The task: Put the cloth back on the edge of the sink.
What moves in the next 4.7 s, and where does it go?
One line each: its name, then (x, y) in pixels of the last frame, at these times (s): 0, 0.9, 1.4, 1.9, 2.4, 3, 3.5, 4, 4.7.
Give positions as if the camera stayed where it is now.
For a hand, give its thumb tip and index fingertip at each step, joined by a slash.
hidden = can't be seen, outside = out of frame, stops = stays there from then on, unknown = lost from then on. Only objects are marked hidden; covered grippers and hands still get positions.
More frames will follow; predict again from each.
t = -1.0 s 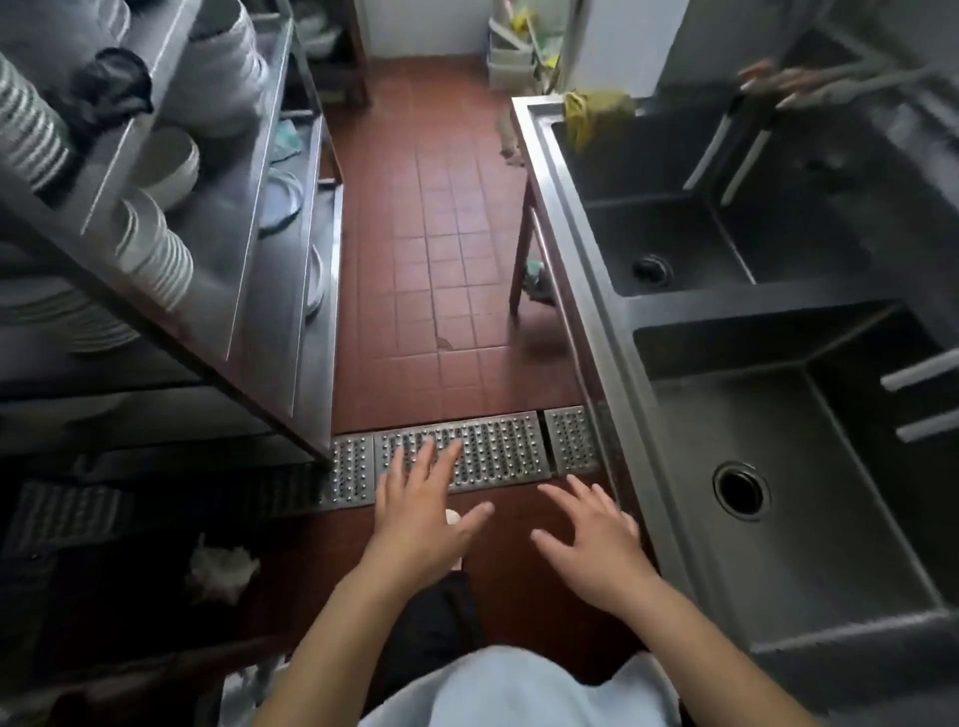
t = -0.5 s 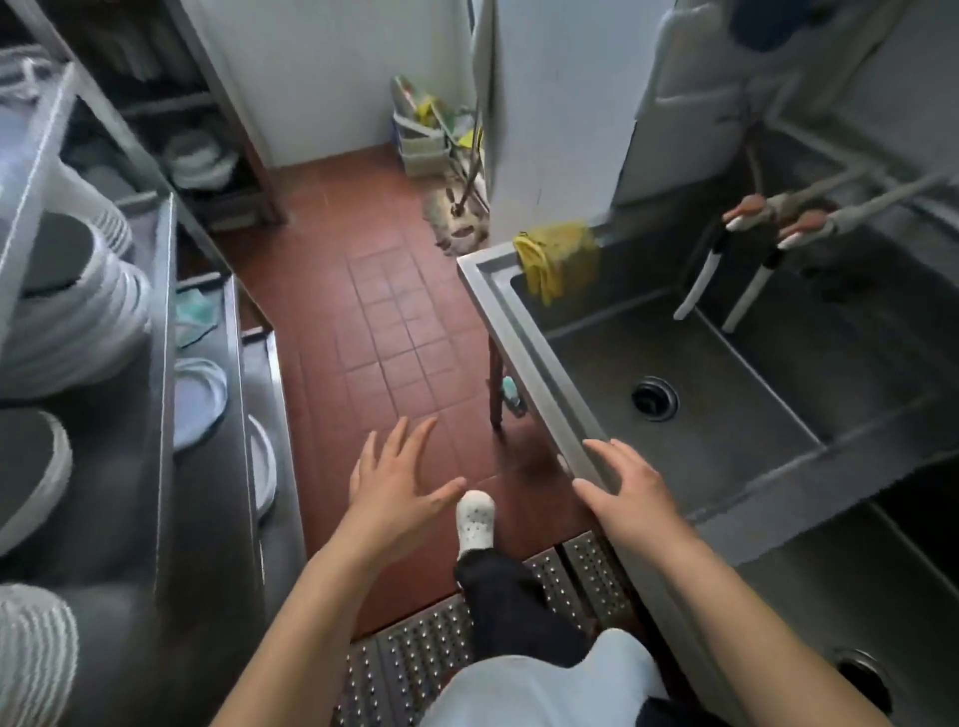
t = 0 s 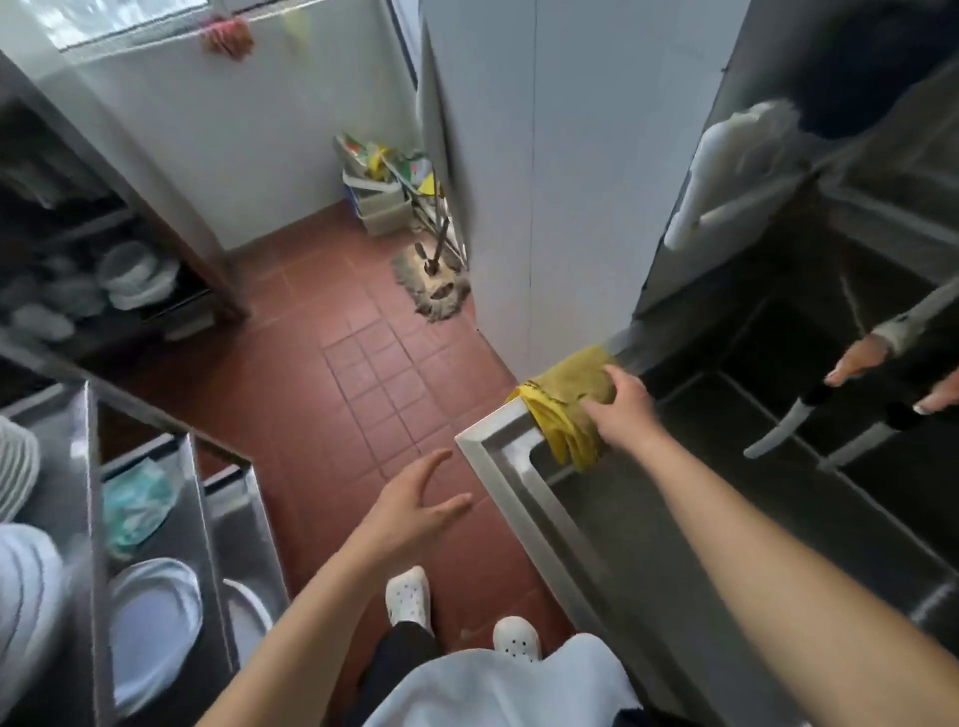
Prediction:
yellow cloth bundle: (568, 402) (570, 391) (622, 345) (774, 697) outside hidden hidden hidden hidden
left hand: (473, 494)/(456, 444) (534, 375)/(537, 371) (585, 361)/(603, 329) (733, 608)/(803, 630) outside unknown
right hand: (578, 406)/(603, 372) (569, 381)/(590, 383) (585, 322)/(618, 342) (758, 689)/(814, 692) unknown

